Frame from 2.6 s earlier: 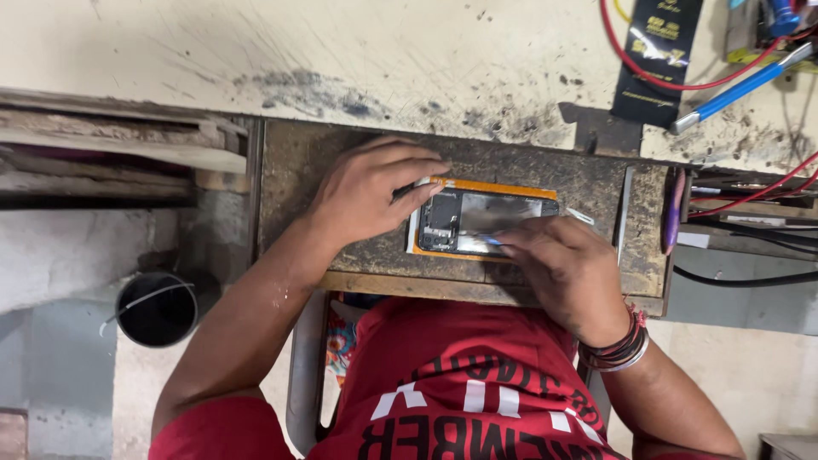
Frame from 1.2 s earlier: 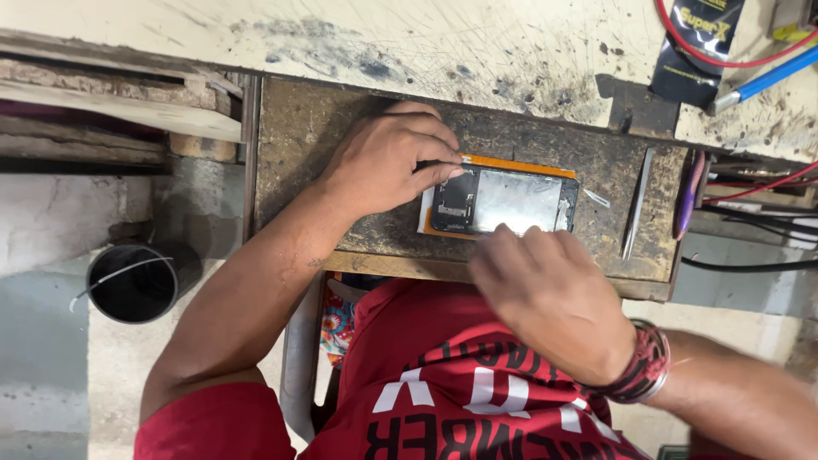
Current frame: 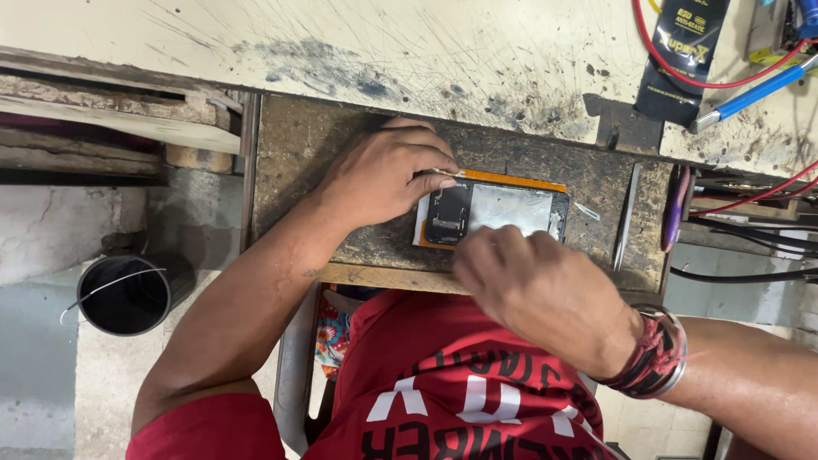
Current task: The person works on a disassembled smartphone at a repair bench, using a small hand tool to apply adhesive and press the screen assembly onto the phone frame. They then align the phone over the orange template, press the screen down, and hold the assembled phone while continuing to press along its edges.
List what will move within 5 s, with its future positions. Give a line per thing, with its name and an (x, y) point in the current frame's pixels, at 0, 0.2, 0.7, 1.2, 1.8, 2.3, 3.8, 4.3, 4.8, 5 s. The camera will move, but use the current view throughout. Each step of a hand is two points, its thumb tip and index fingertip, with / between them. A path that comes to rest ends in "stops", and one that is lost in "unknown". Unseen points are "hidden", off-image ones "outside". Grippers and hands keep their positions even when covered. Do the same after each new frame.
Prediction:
small blue precision screwdriver: hidden hidden hidden hidden (493, 241) (494, 237) (505, 227) (514, 230) (468, 246) (467, 244)
left hand: (450, 186)/(450, 171) (452, 177)/(456, 169) (453, 184)/(460, 170) (461, 186)/(461, 167) (464, 214)/(470, 195) (448, 241)/(452, 225) (420, 242)/(428, 230) (398, 237)/(416, 228) (419, 222)/(435, 197) (428, 221)/(443, 198)
right hand: (496, 276)/(501, 263) (497, 271)/(496, 255) (507, 269)/(499, 249) (525, 271)/(494, 250) (523, 257)/(506, 238) (516, 250)/(512, 234) (512, 233)/(511, 220) (522, 238)/(525, 223) (506, 273)/(481, 246) (507, 272)/(479, 243)

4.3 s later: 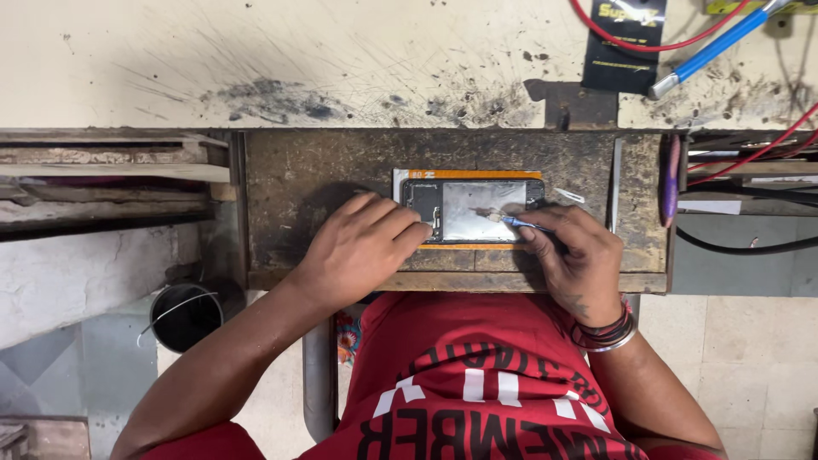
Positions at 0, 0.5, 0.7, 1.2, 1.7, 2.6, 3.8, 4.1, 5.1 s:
small blue precision screwdriver: (515, 222) (464, 243) (463, 241) hidden hidden hidden hidden hidden (475, 232)
left hand: (400, 242)/(416, 231) (417, 225)/(429, 199) (425, 223)/(437, 199) (433, 223)/(441, 198) (430, 222)/(440, 198) (435, 212)/(440, 188) (425, 209)/(437, 185) (437, 218)/(445, 187) (438, 223)/(445, 202)
right hand: (524, 229)/(525, 213) (506, 266)/(476, 242) (507, 265)/(473, 238) (481, 281)/(468, 252) (477, 265)/(484, 255) (462, 261)/(469, 249) (451, 247)/(455, 234) (483, 254)/(473, 239) (519, 249)/(485, 226)

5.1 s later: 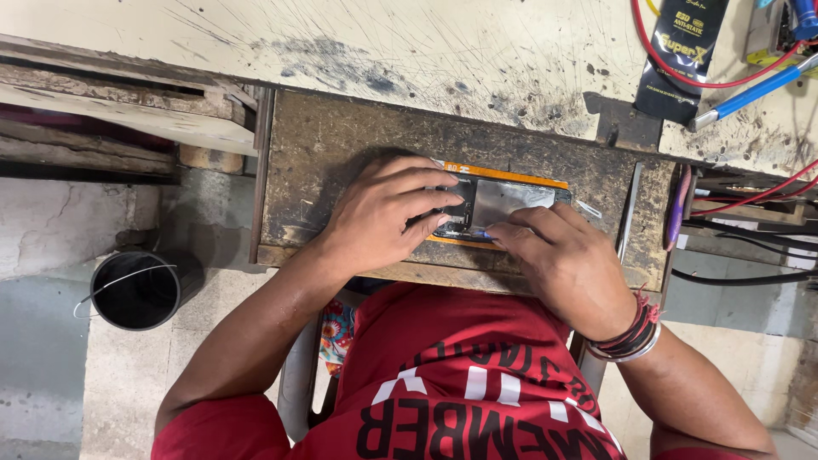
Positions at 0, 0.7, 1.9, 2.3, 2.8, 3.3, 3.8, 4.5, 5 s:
small blue precision screwdriver: (483, 234) (486, 234) hidden (523, 234) (514, 231) (507, 224) (505, 223) (498, 222) (498, 224)
left hand: (444, 221)/(454, 201) (441, 221)/(453, 202) (451, 220)/(460, 202) (451, 222)/(461, 203) (426, 236)/(444, 228) (425, 240)/(424, 233) (427, 240)/(429, 228) (433, 208)/(454, 188) outside
right hand: (523, 256)/(495, 230) (514, 254)/(497, 232) (513, 255)/(501, 232) (536, 259)/(506, 237) (530, 242)/(529, 228) (520, 238)/(523, 225) (515, 236)/(519, 223) (513, 235)/(515, 220) (509, 236)/(511, 223)

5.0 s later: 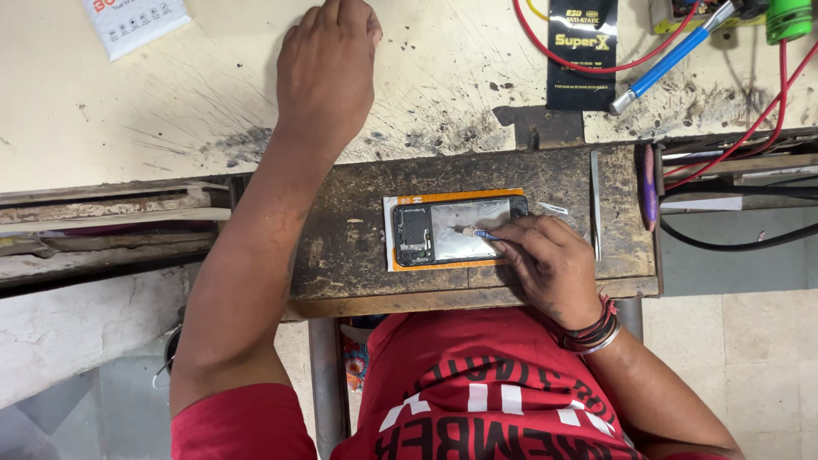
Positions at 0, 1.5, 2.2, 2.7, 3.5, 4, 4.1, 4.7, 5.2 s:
small blue precision screwdriver: (487, 235) (490, 235) (492, 231) (523, 216) (510, 224) (499, 227) (498, 228) (493, 231) (485, 232)
left hand: (373, 34)/(364, 36) (409, 271)/(413, 264) (432, 268)/(428, 250) (460, 254)/(452, 238) (443, 262)/(434, 247) (439, 264)/(436, 244) (439, 265)/(435, 244) (434, 265)/(433, 246) (368, 38)/(369, 38)
right hand: (502, 244)/(499, 231) (505, 243)/(503, 229) (508, 238)/(506, 226) (530, 220)/(534, 215) (518, 230)/(517, 220) (509, 233)/(507, 221) (508, 234)/(507, 222) (504, 240)/(501, 225) (502, 240)/(497, 225)

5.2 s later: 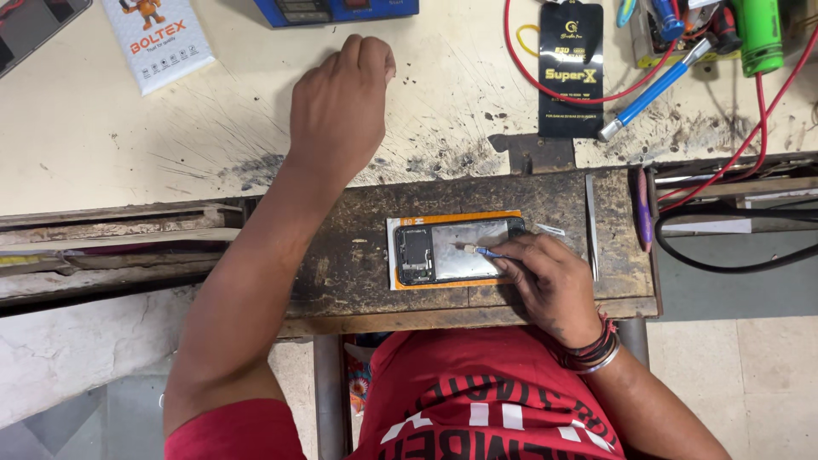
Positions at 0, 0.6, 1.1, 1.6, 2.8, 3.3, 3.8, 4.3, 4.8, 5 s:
small blue precision screwdriver: (487, 253) (487, 253) (491, 255) (476, 256) hidden hidden hidden hidden hidden (496, 236)
left hand: (375, 71)/(376, 71) (366, 74)/(383, 53) (414, 242)/(411, 220) (433, 244)/(430, 224) (437, 242)/(436, 222) (438, 242)/(437, 220) (441, 241)/(441, 218) (438, 241)/(437, 219) (444, 256)/(443, 231) (443, 258)/(442, 239)
right hand: (503, 261)/(498, 246) (504, 262)/(499, 247) (514, 265)/(504, 249) (513, 272)/(481, 250) (483, 265)/(485, 257) (480, 264)/(475, 252) (491, 248)/(481, 243) (485, 254)/(479, 244) (486, 267)/(465, 256) (509, 257)/(473, 242)

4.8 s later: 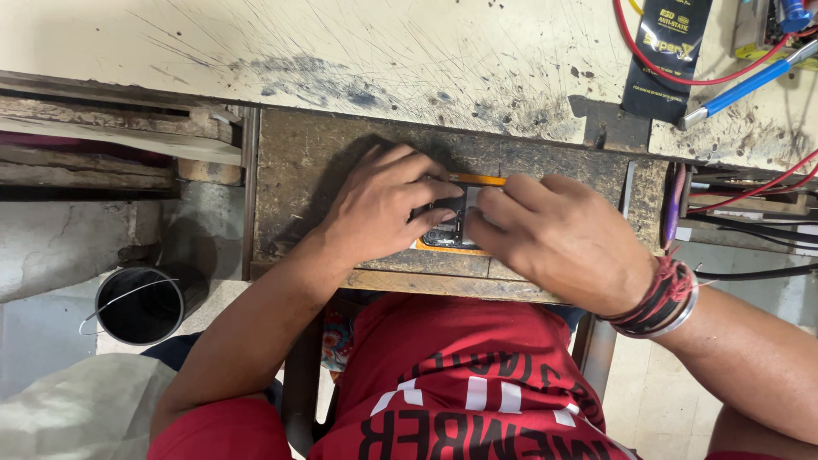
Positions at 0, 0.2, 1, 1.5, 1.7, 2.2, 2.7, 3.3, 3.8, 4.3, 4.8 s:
opened black smartphone: (460, 220) (460, 220) (460, 220) (460, 220) (460, 220) (460, 220) (460, 220) (460, 220) (460, 220) (492, 222) (506, 232)
small blue precision screwdriver: hidden (521, 209) (531, 197) (536, 183) (536, 180) (533, 192) (508, 209) (510, 211) (565, 207) (548, 210) (570, 212)
left hand: (451, 220)/(454, 193) (448, 222)/(450, 202) (467, 195)/(465, 189) (479, 178)/(468, 178) (479, 174)/(468, 176) (483, 155)/(486, 143) outside outside (427, 257)/(430, 165) (429, 255)/(438, 175) (436, 256)/(445, 187)
right hand: (506, 240)/(486, 225) (530, 233)/(495, 211) (536, 202)/(538, 194) (536, 184)/(537, 177) (536, 185)/(537, 172) (535, 200)/(535, 189) (519, 219)/(517, 209) (523, 217)/(521, 207) (562, 206)/(567, 192) (520, 227)/(545, 188) (530, 235)/(561, 199)

